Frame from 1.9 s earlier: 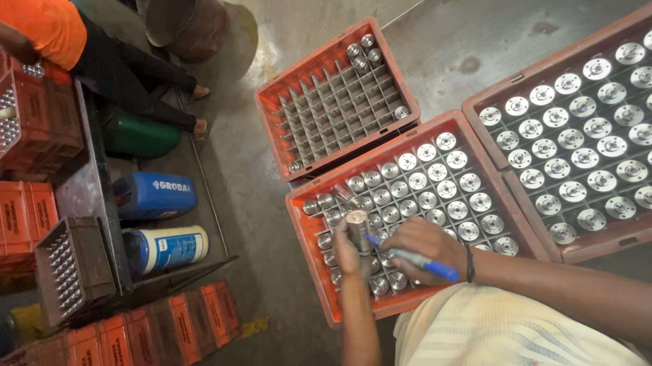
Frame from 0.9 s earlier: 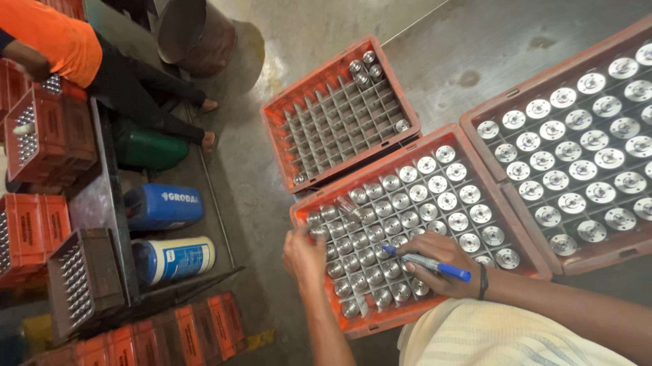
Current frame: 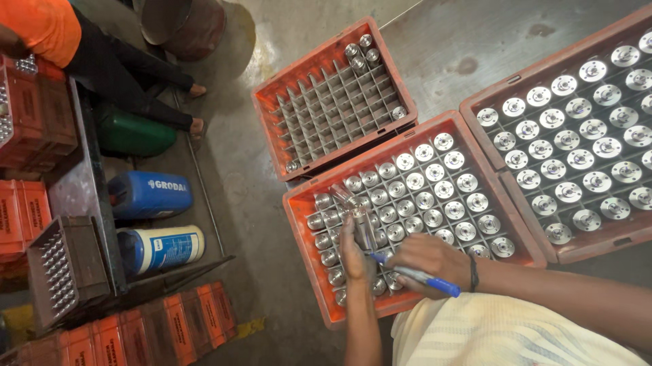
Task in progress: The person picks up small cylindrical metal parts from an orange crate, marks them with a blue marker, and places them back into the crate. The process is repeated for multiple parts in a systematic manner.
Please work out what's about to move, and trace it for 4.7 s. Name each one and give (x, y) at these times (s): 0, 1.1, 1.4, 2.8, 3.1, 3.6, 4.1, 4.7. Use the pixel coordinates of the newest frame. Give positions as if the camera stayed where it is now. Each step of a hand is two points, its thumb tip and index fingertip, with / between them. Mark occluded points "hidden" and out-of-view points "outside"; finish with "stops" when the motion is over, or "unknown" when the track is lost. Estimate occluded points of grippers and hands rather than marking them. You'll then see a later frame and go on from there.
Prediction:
blue marker: (416, 274) (428, 243) (475, 223) (520, 254) (523, 232) (533, 213) (527, 241) (543, 223)
cylindrical metal part: (344, 197) (337, 196) (320, 205) hidden hidden hidden hidden hidden
cylindrical metal part: hidden hidden hidden (428, 228) (401, 225) hidden hidden hidden
cylindrical metal part: hidden hidden hidden hidden (433, 214) (431, 219) (433, 218) (423, 228)
left hand: (348, 221)/(360, 210) (348, 204)/(328, 186) (330, 201)/(316, 191) (421, 211)/(407, 196) (412, 215)/(404, 217) (446, 228)/(422, 220) (411, 211)/(430, 198) (435, 225)/(413, 217)
right hand: (399, 275)/(389, 265) (410, 244)/(401, 231) (455, 220)/(447, 205) (497, 259)/(486, 248) (498, 235)/(486, 227) (510, 217)/(495, 207) (504, 242)/(500, 236) (517, 225)/(505, 217)

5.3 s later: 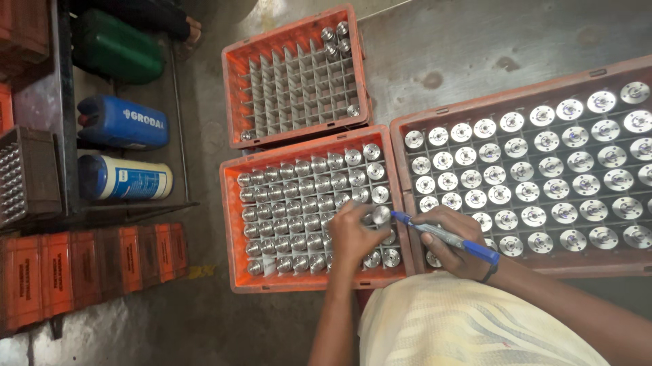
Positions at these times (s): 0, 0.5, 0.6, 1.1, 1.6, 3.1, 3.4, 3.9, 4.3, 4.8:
blue marker: (445, 237) (423, 262) (427, 252) (450, 240) (451, 233) (431, 246) (409, 261) (421, 251) (423, 245) (387, 264)
cylindrical metal part: (379, 194) (379, 194) (379, 194) (379, 194) (349, 199) hidden hidden hidden hidden hidden
cylindrical metal part: hidden hidden hidden hidden hidden (343, 200) (365, 208) (352, 211) (343, 206) hidden
left hand: (383, 224)/(371, 207) (346, 202)/(372, 200) (353, 203)/(365, 200) (385, 230)/(376, 209) (366, 198)/(346, 195) (341, 207)/(334, 186) (352, 201)/(357, 190) (356, 200)/(357, 201) (358, 212)/(339, 199) (330, 185)/(351, 185)
right hand: (425, 234)/(418, 220) (400, 259)/(395, 251) (408, 251)/(399, 240) (429, 236)/(421, 224) (429, 228)/(422, 216) (407, 238)/(401, 230) (394, 257)/(386, 248) (402, 248)/(395, 239) (405, 241)/(398, 227) (370, 256)/(366, 244)

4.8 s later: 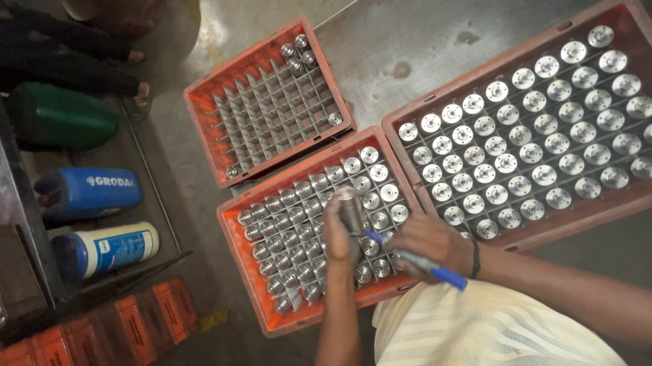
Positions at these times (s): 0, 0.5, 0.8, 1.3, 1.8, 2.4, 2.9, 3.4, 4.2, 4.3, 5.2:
blue marker: (416, 260) (419, 252) (426, 243) (437, 234) (416, 242) (423, 231) (436, 223) (435, 234) (437, 225) stops
cylindrical metal part: hidden hidden hidden (338, 192) (359, 204) (337, 199) hidden hidden hidden hidden hidden
cylindrical metal part: hidden hidden hidden hidden hidden hidden (342, 190) (368, 204) (358, 182) hidden hidden
cylindrical metal part: (378, 173) (378, 173) (378, 173) (378, 173) (378, 173) (378, 173) (378, 173) (378, 173) (378, 173) (378, 173) (377, 198)
left hand: (332, 197)/(353, 192) (356, 205)/(357, 194) (360, 218)/(347, 206) (351, 198)/(326, 191) (345, 195)/(351, 182) (346, 197)/(336, 192) (359, 187)/(340, 177) (353, 188)/(364, 179) (378, 186)/(357, 174) (376, 180)/(357, 169) (367, 181)/(372, 171)
right hand: (397, 257)/(390, 247) (400, 250)/(393, 237) (406, 243)/(398, 229) (418, 235)/(410, 223) (396, 240)/(389, 229) (405, 233)/(396, 221) (415, 225)/(407, 209) (413, 235)/(408, 221) (417, 223)/(410, 210) (419, 222)/(412, 209) (414, 226)/(408, 214)

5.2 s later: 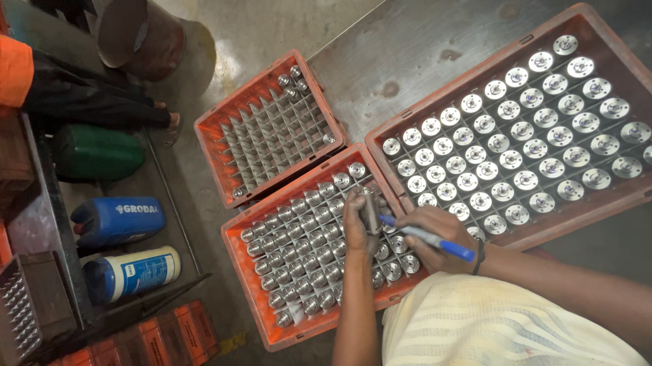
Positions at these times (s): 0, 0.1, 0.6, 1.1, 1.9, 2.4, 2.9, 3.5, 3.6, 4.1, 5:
blue marker: (427, 237) (421, 249) (430, 232) (419, 239) (429, 233) (422, 241) (418, 249) (422, 237) (421, 236) (424, 237) (413, 246)
cylindrical metal part: (357, 170) (357, 170) (357, 172) (368, 203) (357, 170) stops
cylindrical metal part: (341, 180) (341, 180) (341, 180) (341, 180) (340, 182) (319, 197) (366, 218) (332, 199) (334, 204) hidden hidden
cylindrical metal part: hidden hidden hidden hidden hidden hidden hidden hidden hidden (308, 201) (345, 217)
left hand: (363, 196)/(369, 186) (361, 193)/(370, 187) (368, 177)/(348, 170) (351, 192)/(370, 187) (364, 193)/(335, 171) (298, 192)/(314, 177) (359, 201)/(360, 193) (351, 201)/(320, 184) (351, 203)/(316, 192) (316, 201)/(305, 192) (334, 202)/(343, 194)
right hand: (405, 237)/(399, 225) (403, 251)/(396, 241) (408, 231)/(401, 218) (400, 239)/(394, 225) (407, 233)/(400, 220) (403, 240)/(396, 227) (400, 249)/(392, 237) (403, 239)/(394, 225) (401, 238)/(395, 225) (404, 237)/(396, 224) (392, 247)/(384, 237)

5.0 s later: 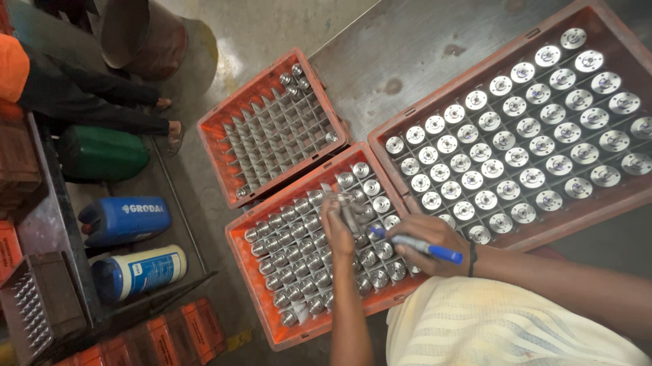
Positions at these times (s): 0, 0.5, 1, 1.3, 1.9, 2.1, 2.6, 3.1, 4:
blue marker: (418, 245) (426, 235) (431, 245) (418, 275) (427, 284) (434, 266) (436, 279) (434, 286) (458, 257)
cylindrical metal part: (348, 216) (332, 229) hidden hidden hidden hidden hidden hidden hidden
cylindrical metal part: hidden hidden (358, 263) (363, 249) (362, 258) (367, 260) hidden hidden hidden
cylindrical metal part: hidden hidden hidden hidden hidden hidden (363, 248) (378, 248) hidden
left hand: (338, 201)/(346, 193) (341, 225)/(335, 222) (366, 266)/(354, 255) (348, 240)/(363, 228) (353, 246)/(353, 236) (380, 267)/(361, 245) (360, 248)/(353, 229) (371, 232)/(369, 224) (383, 239)/(364, 235)
right hand: (396, 246)/(388, 236) (407, 237)/(398, 224) (411, 248)/(402, 235) (400, 276)/(392, 269) (408, 287)/(399, 276) (415, 268)/(405, 256) (415, 277)/(407, 266) (413, 288)/(406, 279) (434, 252)/(427, 243)

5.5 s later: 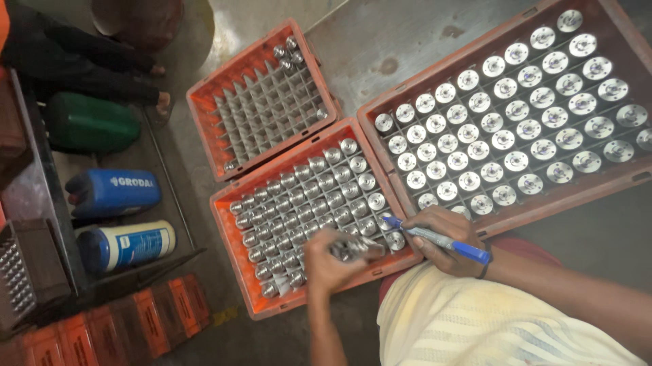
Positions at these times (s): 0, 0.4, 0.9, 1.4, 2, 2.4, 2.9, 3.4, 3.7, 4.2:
blue marker: (437, 239) (414, 269) (427, 250) (436, 234) (427, 258) (429, 259) (444, 234) (419, 264) (415, 258) (418, 243)
cylindrical metal part: (358, 248) (361, 222) (361, 230) hidden hidden hidden hidden hidden hidden hidden
cylindrical metal part: (394, 241) (394, 241) (393, 241) (393, 241) (369, 212) (373, 223) (396, 240) hidden hidden hidden
cylindrical metal part: hidden hidden hidden hidden hidden hidden (353, 253) (348, 229) (357, 220) (351, 236)
left hand: (367, 255)/(355, 238) (343, 212)/(357, 203) (367, 229)/(363, 223) (406, 247)/(388, 242) (350, 198)/(369, 194) (360, 204)/(374, 198) (367, 256)/(346, 249) (331, 216)/(347, 209) (337, 212)/(347, 198) (357, 228)/(351, 224)
right hand: (414, 236)/(406, 224) (392, 269)/(385, 261) (408, 251)/(400, 242) (417, 233)/(409, 222) (406, 257)/(399, 248) (413, 260)/(405, 250) (423, 233)/(415, 222) (404, 265)/(395, 254) (397, 260)/(391, 254) (401, 245)/(394, 238)

